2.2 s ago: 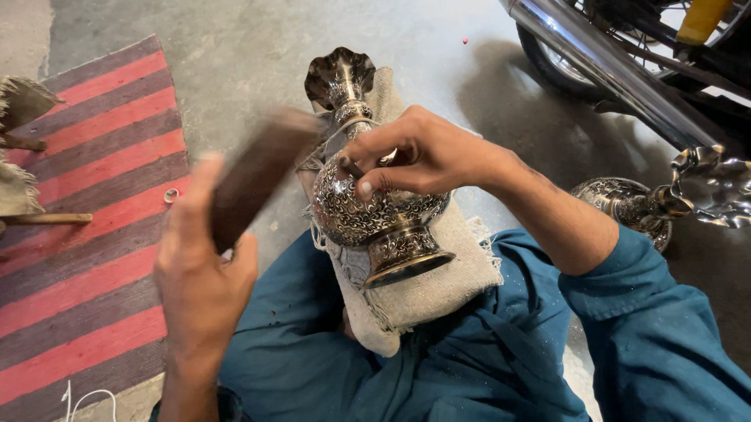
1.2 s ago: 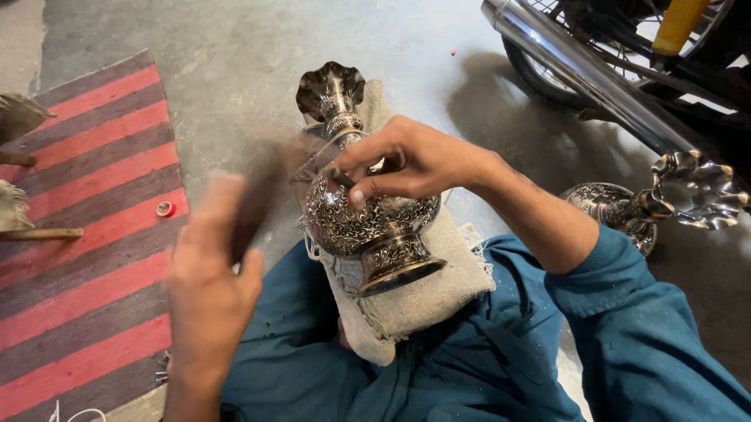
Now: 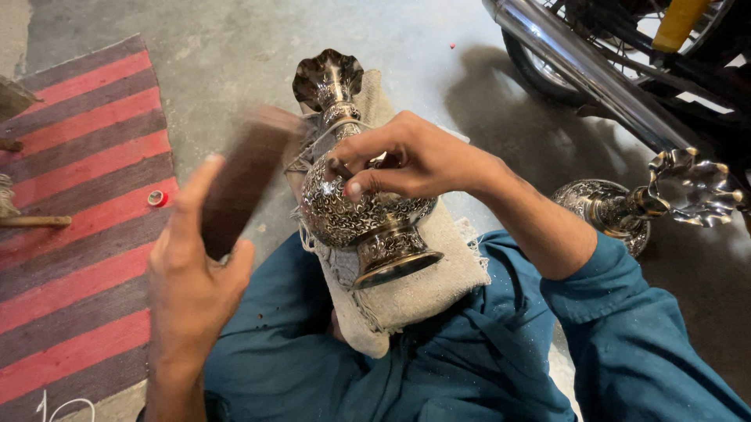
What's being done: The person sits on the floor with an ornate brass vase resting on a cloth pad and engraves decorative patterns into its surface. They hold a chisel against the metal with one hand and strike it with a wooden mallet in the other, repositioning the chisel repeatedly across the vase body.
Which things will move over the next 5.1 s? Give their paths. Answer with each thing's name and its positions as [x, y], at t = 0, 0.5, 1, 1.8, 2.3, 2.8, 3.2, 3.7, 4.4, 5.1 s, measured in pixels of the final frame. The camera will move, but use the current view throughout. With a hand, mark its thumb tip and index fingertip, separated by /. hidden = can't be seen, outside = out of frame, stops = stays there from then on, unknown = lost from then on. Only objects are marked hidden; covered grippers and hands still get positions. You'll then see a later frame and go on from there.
wooden mallet: [243, 188] [204, 188] [246, 185] [252, 260] [254, 259] [254, 276] [262, 336] [301, 320] [224, 272] [229, 215]
small metal chisel: [343, 171] [341, 164] [347, 170] outside hidden hidden hidden [434, 140] [365, 151] [346, 160]
left hand: [245, 236]/[209, 164] [231, 236]/[195, 181] [239, 239]/[230, 164] [282, 299]/[256, 260] [294, 293]/[262, 253] [297, 300]/[272, 265] [320, 347]/[283, 325] [352, 307]/[326, 300] [287, 301]/[244, 276] [263, 263]/[221, 211]
right hand: [352, 196]/[330, 170] [351, 192]/[329, 166] [356, 195]/[335, 170] outside outside [415, 387]/[407, 385] [465, 302]/[447, 287] [436, 142]/[423, 127] [369, 174]/[354, 149] [357, 188]/[355, 166]

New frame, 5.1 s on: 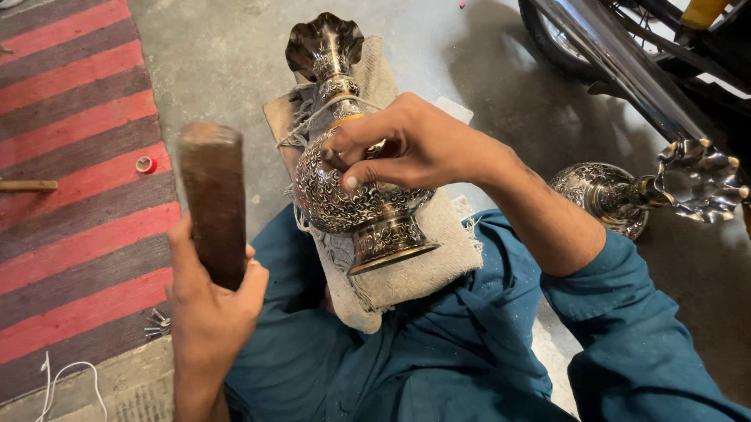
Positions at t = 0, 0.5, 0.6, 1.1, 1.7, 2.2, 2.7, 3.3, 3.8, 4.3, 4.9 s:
wooden mallet: [216, 211] [200, 194] [249, 191] [233, 180] [206, 257] [253, 265] [267, 229] [291, 199] [265, 191] [274, 201] [223, 165]
small metal chisel: [337, 162] [332, 160] [332, 161] [332, 151] [375, 108] [382, 166] [380, 171] [379, 172] [379, 170] [377, 169] [382, 165]
left hand: [252, 260]/[206, 207] [240, 234]/[179, 169] [231, 242]/[207, 168] [222, 237]/[193, 166] [275, 272]/[219, 237] [316, 284]/[275, 253] [279, 279]/[234, 232] [243, 254]/[246, 177] [260, 245]/[229, 177] [234, 254]/[237, 180] [261, 243]/[205, 166]
right hand: [348, 192]/[346, 168] [344, 189]/[321, 154] [342, 187]/[318, 150] [342, 181]/[320, 147] [373, 138]/[356, 115] [386, 188]/[375, 166] [379, 193]/[372, 167] [378, 189]/[370, 167] [378, 188]/[370, 164] [380, 190]/[365, 161] [380, 183]/[375, 159]

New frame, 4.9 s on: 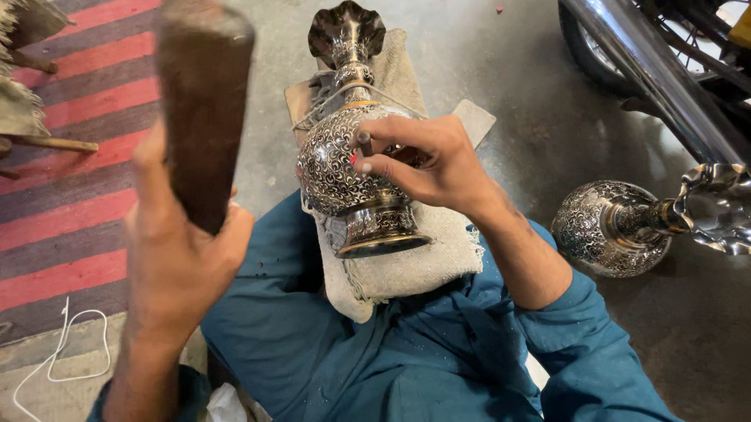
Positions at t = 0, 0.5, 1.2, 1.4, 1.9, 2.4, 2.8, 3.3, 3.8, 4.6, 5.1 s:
wooden mallet: [203, 123] [260, 159] [225, 152] [238, 175] [266, 119] [265, 119] [259, 124] [258, 125] [244, 135] [205, 301] [204, 272]
small metal chisel: [365, 145] [366, 147] [382, 131] [382, 131] [381, 134] [380, 134] [380, 133] [379, 134] [382, 134] [382, 121] [356, 127]
left hand: [235, 205]/[183, 121] [205, 194]/[213, 107] [221, 214]/[194, 133] [236, 233]/[208, 164] [226, 189]/[209, 92] [215, 169]/[232, 75] [202, 147]/[234, 70] [205, 155]/[230, 77] [208, 174]/[219, 97] [234, 319]/[215, 310] [247, 299]/[223, 281]
right hand: [362, 164]/[358, 139] [362, 163]/[353, 133] [374, 148]/[366, 126] [376, 147]/[373, 124] [374, 152]/[371, 126] [372, 152]/[369, 120] [374, 152]/[369, 122] [372, 154]/[368, 125] [376, 155]/[371, 126] [378, 141]/[368, 106] [353, 153]/[346, 125]

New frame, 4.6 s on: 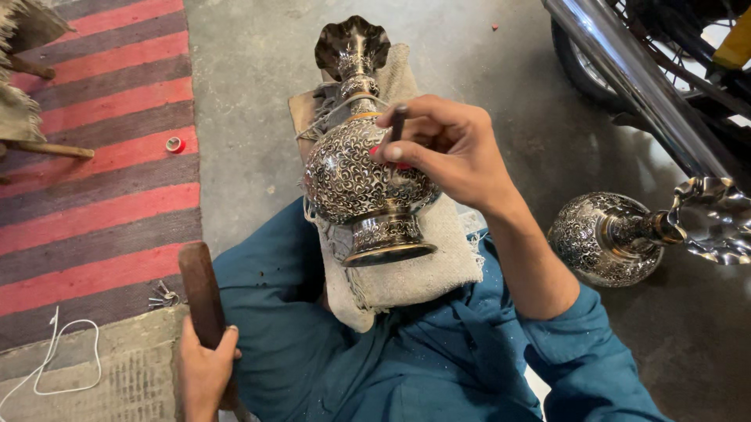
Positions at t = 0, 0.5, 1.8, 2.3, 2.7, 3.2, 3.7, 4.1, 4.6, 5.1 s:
wooden mallet: [205, 311] [207, 280] [254, 144] [237, 150] [241, 157] [259, 150] [242, 137] [256, 146] [224, 127] [258, 147]
small metal chisel: [395, 131] [370, 137] [365, 136] [359, 129] [355, 136] [353, 137] [350, 133] stops
left hand: [234, 329]/[215, 319] [250, 308]/[226, 289] [224, 185]/[221, 100] [239, 213]/[209, 145] [251, 221]/[216, 150] [233, 200]/[220, 113] [234, 191]/[198, 108] [235, 193]/[219, 113] [236, 195]/[209, 113] [229, 193]/[210, 116]
right hand: [391, 151]/[382, 117] [366, 162]/[360, 135] [365, 160]/[352, 123] [363, 153]/[353, 126] [360, 158]/[347, 125] [359, 157]/[343, 129] [358, 157]/[344, 129] [358, 156]/[339, 125] [358, 155]/[340, 125] [359, 151]/[340, 119]

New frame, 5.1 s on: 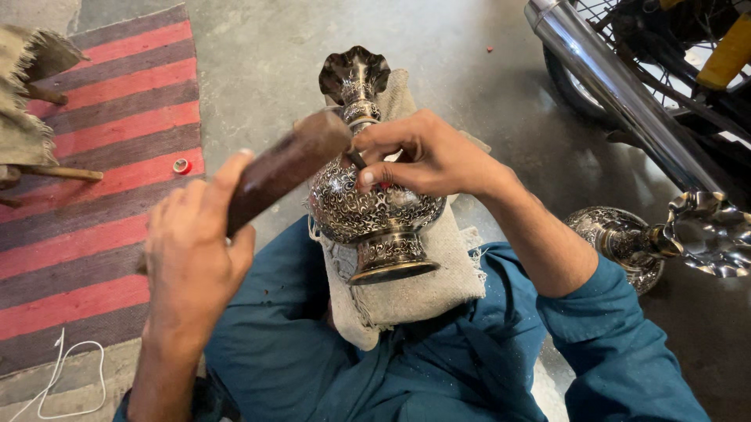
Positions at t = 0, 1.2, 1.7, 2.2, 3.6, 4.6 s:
wooden mallet: [270, 176] [277, 176] [265, 187] [322, 321] [330, 297] [311, 288]
small metal chisel: [357, 159] [357, 161] [360, 150] [489, 190] [452, 192] [383, 223]
left hand: [241, 219]/[225, 149] [247, 220]/[225, 152] [243, 232]/[231, 165] [332, 348]/[314, 306] [335, 306]/[319, 273] [313, 333]/[272, 296]
right hand: [366, 178]/[348, 148] [364, 183]/[347, 153] [371, 165]/[351, 144] [492, 190]/[492, 172] [440, 199]/[445, 172] [385, 232]/[373, 220]

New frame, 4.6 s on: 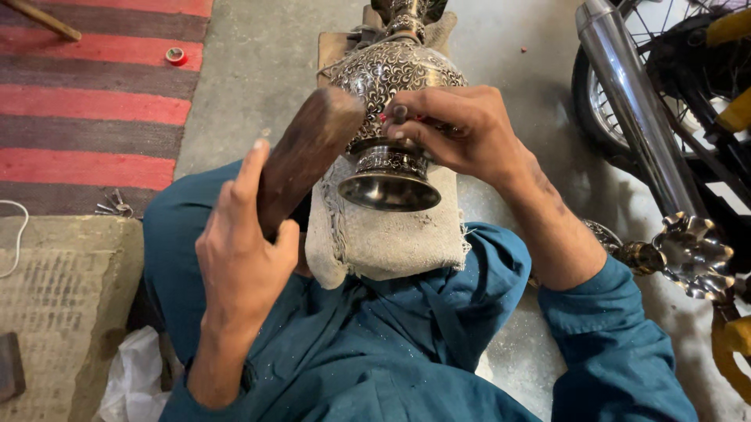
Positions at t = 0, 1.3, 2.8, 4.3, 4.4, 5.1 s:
wooden mallet: [299, 162] [305, 125] [274, 178] [308, 113] [317, 106] [340, 82]
small metal chisel: [399, 116] [399, 111] [427, 95] [420, 99] stops
left hand: [284, 220]/[257, 144] [261, 167]/[267, 109] [326, 209]/[295, 162] [250, 159]/[269, 70] [256, 159]/[273, 60] [261, 119]/[295, 41]
right hand: [397, 129]/[389, 109] [404, 128]/[397, 113] [414, 109]/[414, 87] [409, 110]/[406, 90] [407, 112]/[405, 86] [406, 115]/[408, 91]

